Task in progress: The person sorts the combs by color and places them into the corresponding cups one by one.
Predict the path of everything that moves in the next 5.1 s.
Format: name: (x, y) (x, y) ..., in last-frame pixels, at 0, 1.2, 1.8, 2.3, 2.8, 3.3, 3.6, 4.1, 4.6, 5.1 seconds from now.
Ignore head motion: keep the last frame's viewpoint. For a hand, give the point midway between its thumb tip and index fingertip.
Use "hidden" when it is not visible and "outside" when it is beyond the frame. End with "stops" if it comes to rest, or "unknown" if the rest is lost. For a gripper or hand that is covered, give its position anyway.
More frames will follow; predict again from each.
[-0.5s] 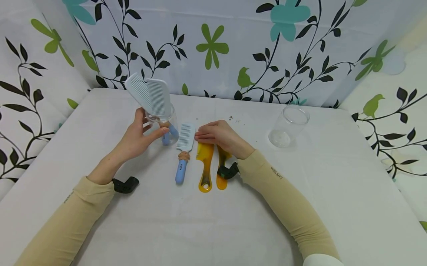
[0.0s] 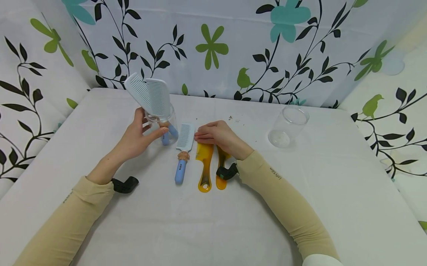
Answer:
left hand: (155, 118) (155, 118) (154, 120) (155, 120) (155, 119) (154, 119) (148, 111) (121, 93) (160, 101) (212, 107)
right hand: (195, 130) (195, 129) (198, 128) (226, 120) (283, 105) (289, 110) (285, 113) (284, 115) stops

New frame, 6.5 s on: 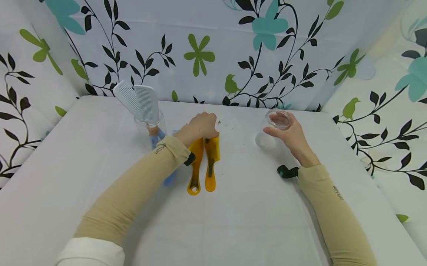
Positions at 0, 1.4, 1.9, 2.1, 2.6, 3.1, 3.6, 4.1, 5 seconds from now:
amber comb with dark streaks and a solid handle: (211, 159) (212, 159) (213, 157) (214, 155) (218, 149) (228, 139) (236, 122) (243, 104) (253, 90)
left hand: (211, 131) (214, 135) (215, 131) (216, 127) (222, 118) (230, 106) (231, 93) (227, 76) (230, 71)

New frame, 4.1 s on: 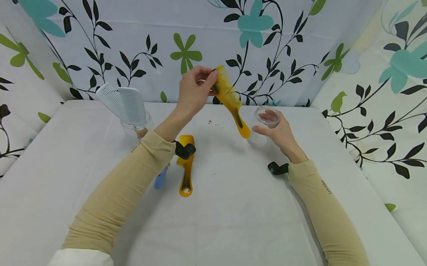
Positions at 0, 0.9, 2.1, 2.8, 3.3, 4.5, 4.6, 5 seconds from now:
amber comb with dark streaks and a solid handle: (231, 103) (241, 88) (260, 112) stops
left hand: (213, 75) (215, 70) (248, 92) (246, 103) (231, 106) (195, 126) (193, 129) (187, 136)

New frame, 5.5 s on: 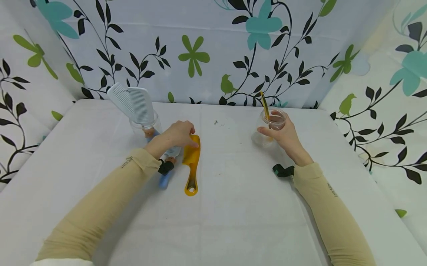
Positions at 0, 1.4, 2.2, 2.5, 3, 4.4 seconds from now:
amber comb with a hole in its handle: (192, 163) (193, 163) (195, 163) (196, 164) (196, 162) (201, 157)
left hand: (192, 139) (193, 142) (193, 143) (193, 142) (194, 140) (199, 126)

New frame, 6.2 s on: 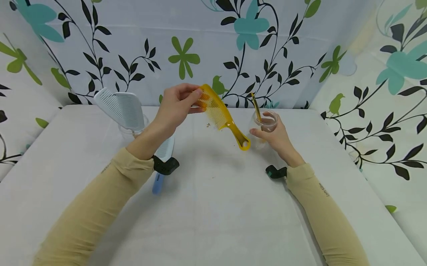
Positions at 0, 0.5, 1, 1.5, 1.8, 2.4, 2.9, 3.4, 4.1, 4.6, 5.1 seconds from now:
amber comb with a hole in its handle: (224, 118) (224, 100) (228, 93) (236, 94) (241, 97) (249, 105) (253, 110) (257, 111) (262, 113) (265, 114) (260, 120)
left hand: (200, 92) (194, 80) (200, 73) (210, 73) (218, 74) (234, 80) (243, 85) (251, 86) (256, 87) (258, 88) (255, 102)

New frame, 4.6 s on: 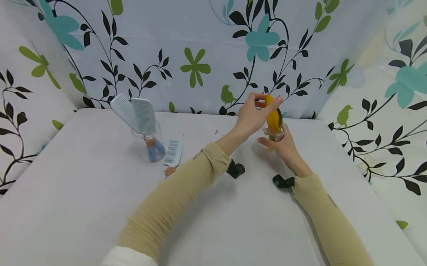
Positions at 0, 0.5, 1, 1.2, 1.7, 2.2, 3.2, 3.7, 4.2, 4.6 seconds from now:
left hand: (268, 98) (265, 112) (252, 114) (238, 116) (169, 109) (105, 102) (138, 133) stops
right hand: (264, 128) (264, 132) (264, 131) (265, 131) (265, 130) (265, 130) (254, 115) (200, 130) (181, 143) (177, 145)

